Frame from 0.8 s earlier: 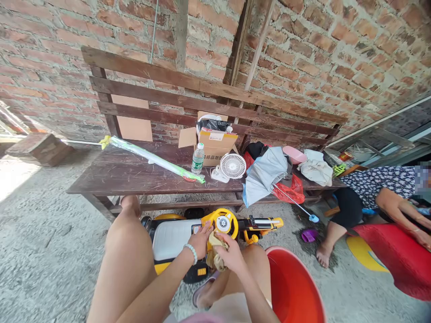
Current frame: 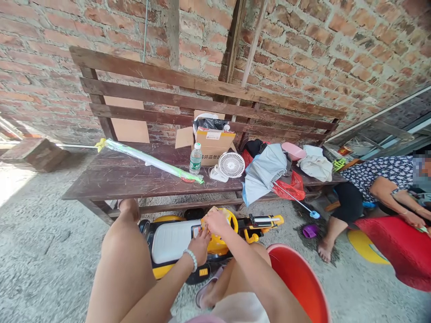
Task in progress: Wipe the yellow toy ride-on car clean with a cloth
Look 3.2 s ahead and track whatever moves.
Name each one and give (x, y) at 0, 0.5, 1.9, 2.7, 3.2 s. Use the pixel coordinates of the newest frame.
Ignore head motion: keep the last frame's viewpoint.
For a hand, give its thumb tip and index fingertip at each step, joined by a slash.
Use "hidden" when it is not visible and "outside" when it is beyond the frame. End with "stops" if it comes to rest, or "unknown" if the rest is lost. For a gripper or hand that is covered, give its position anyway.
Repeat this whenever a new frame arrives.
yellowish-tan cleaning cloth: (206, 225) (226, 226) (212, 244) (197, 236) (179, 237)
left hand: (206, 250)/(212, 230) (205, 250)/(214, 227) (204, 246)/(215, 231) (138, 244)/(136, 237) (149, 245)/(150, 240)
right hand: (210, 222)/(207, 223) (228, 238)/(232, 224) (215, 246)/(208, 237) (193, 247)/(191, 238) (177, 254)/(172, 239)

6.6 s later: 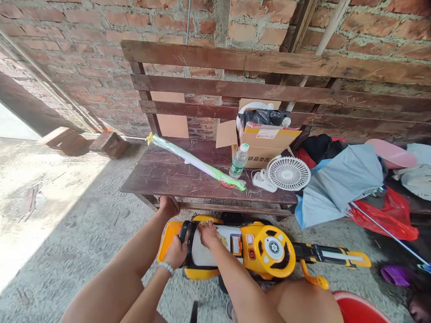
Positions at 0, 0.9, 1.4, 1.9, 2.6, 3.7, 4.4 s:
yellowish-tan cleaning cloth: (207, 225) (230, 252) (219, 263) (206, 278) (308, 238) (330, 269) (322, 246)
right hand: (203, 236)/(199, 228) (229, 256)/(234, 240) unknown

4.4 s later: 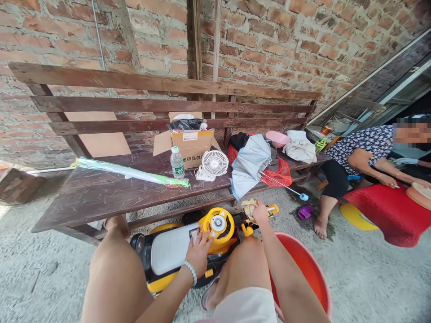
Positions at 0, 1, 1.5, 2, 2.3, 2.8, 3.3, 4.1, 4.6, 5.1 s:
yellow toy ride-on car: (199, 240) (192, 241) (181, 246) (182, 245) (183, 246) (182, 247) (177, 251) (173, 252) (159, 256) (161, 254)
yellowish-tan cleaning cloth: (251, 210) (236, 239) (229, 240) (237, 217) (253, 216) (236, 217) (229, 217) (225, 222) (215, 220) (239, 218)
left hand: (201, 260)/(213, 239) (199, 250)/(207, 235) (185, 253)/(194, 239) (188, 253)/(196, 238) (190, 256)/(196, 238) (189, 260)/(195, 237) (186, 265)/(188, 239) (190, 260)/(186, 239) (176, 267)/(175, 254) (173, 244)/(172, 240)
right hand: (254, 206)/(255, 203) (237, 236)/(235, 227) (232, 236)/(230, 227) (242, 218)/(238, 212) (257, 217)/(254, 209) (238, 219)/(234, 213) (229, 221)/(225, 213) (227, 219)/(222, 214) (219, 226)/(214, 219) (244, 214)/(242, 208)

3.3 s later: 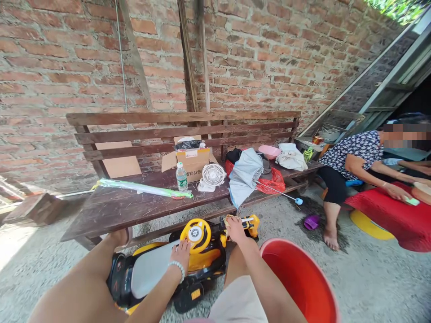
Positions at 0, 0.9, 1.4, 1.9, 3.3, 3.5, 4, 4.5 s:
yellow toy ride-on car: (180, 256) (176, 256) (164, 260) (166, 257) stops
yellowish-tan cleaning cloth: (228, 224) (224, 229) (214, 227) (238, 225) (240, 223) (223, 228) (226, 229) (225, 236)
left hand: (188, 269)/(191, 245) (192, 264)/(189, 245) (179, 270)/(178, 259) (176, 248)/(175, 246) (186, 257)/(193, 235) (189, 257)/(193, 234) stops
right hand: (228, 228)/(224, 221) (226, 226)/(222, 221) (218, 232)/(214, 226) (242, 221)/(240, 215) (235, 225)/(235, 223) (223, 233)/(222, 225) (226, 229)/(227, 223) unknown

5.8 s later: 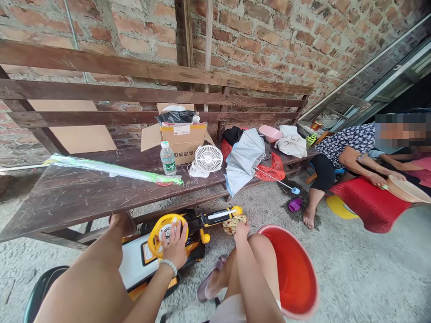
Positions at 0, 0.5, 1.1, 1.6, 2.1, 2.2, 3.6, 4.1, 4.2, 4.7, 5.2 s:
yellowish-tan cleaning cloth: (234, 224) (235, 226) (218, 247) (221, 229) (229, 226) (228, 225) (233, 224) (230, 229) (239, 226) (223, 222) (222, 222)
right hand: (239, 215)/(237, 212) (237, 214)/(236, 215) (221, 230)/(219, 229) (222, 228)/(223, 216) (233, 220)/(235, 212) (230, 223)/(231, 213) (233, 227)/(233, 216) (235, 227)/(231, 217) (241, 217)/(235, 213) (213, 214)/(212, 215) (214, 218)/(213, 216)

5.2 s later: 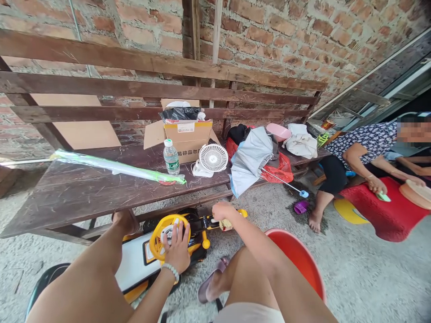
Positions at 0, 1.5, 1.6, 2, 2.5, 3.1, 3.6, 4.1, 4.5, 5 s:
yellowish-tan cleaning cloth: (226, 223) (220, 217) (214, 217) (229, 216) (248, 221) (220, 249) (244, 216) (219, 229) (201, 238) (207, 251)
left hand: (184, 250)/(188, 225) (184, 254)/(188, 226) (184, 254)/(189, 226) (183, 253)/(189, 226) (183, 252)/(188, 226) (182, 252)/(188, 224) (182, 252)/(188, 225) (183, 255)/(189, 224) (201, 257)/(206, 236) (208, 251)/(210, 242)
right hand: (218, 219)/(216, 217) (214, 217)/(215, 216) (206, 218)/(207, 217) (226, 214)/(225, 212) (246, 213)/(248, 216) (226, 245)/(221, 239) (251, 205)/(254, 206) (213, 237)/(212, 229) (204, 248)/(200, 239) (212, 233)/(207, 237)

